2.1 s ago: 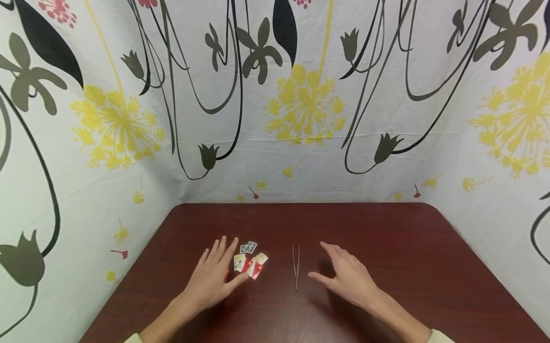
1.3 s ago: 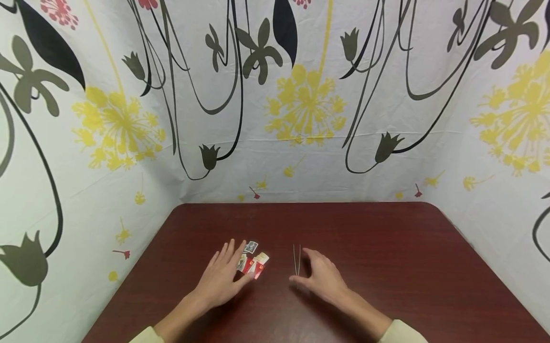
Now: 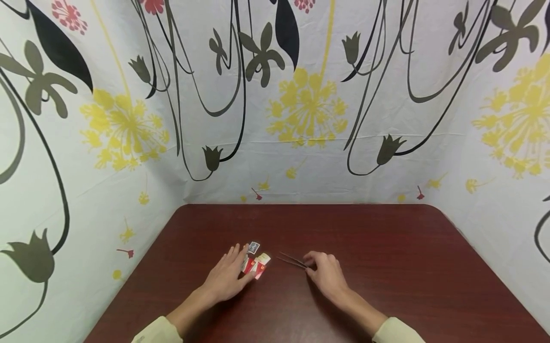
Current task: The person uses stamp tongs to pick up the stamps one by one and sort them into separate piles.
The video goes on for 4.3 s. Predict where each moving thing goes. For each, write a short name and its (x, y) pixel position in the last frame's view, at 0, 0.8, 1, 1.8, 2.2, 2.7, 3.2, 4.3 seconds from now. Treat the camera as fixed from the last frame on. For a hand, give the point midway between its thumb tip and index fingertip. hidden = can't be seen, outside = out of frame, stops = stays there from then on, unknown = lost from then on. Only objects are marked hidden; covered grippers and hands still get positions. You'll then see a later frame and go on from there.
right hand: (309, 266) (309, 263) (309, 262) (310, 251) (309, 248) stops

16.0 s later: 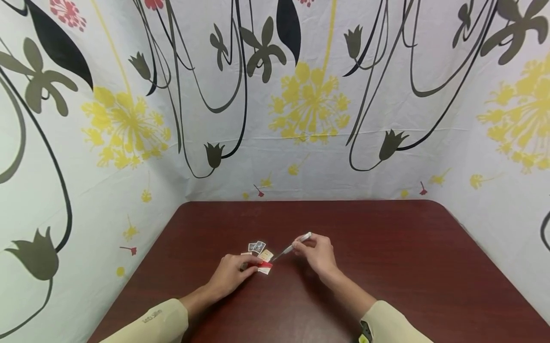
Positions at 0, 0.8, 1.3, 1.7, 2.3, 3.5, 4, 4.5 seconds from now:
metal stamp tongs: (291, 248) (292, 255) (292, 254) (291, 253) (292, 251) (302, 244) (320, 235) (339, 228)
red and white stamp: (266, 268) (266, 268) (266, 266) (265, 265) (267, 266) (276, 258) (294, 247) (313, 241)
right hand: (298, 244) (298, 253) (299, 251) (298, 251) (298, 249) (309, 241) (328, 232) (347, 225)

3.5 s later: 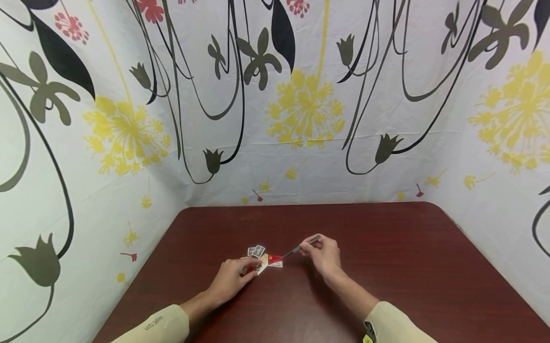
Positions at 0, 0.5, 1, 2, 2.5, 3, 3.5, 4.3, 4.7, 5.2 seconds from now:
metal stamp tongs: (300, 247) (318, 238) (336, 230) (352, 223) (349, 222) (347, 221) (348, 219) (340, 227) (335, 235) (335, 235)
red and white stamp: (275, 261) (293, 250) (311, 243) (328, 239) (329, 237) (328, 237) (321, 245) stops
right hand: (307, 244) (325, 234) (344, 227) (357, 221) (354, 218) (351, 218) (351, 218) (345, 224) (341, 233) (341, 233)

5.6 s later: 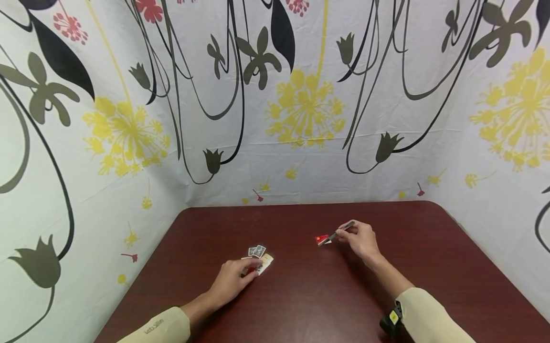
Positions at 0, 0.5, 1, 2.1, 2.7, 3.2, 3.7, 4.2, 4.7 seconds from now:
metal stamp tongs: (336, 233) (337, 232) (341, 231) (321, 233) (307, 239) (300, 244) (290, 250) (283, 251) (280, 253)
right hand: (343, 231) (344, 230) (348, 228) (329, 230) (315, 235) (307, 240) (296, 247) (289, 249) (285, 251)

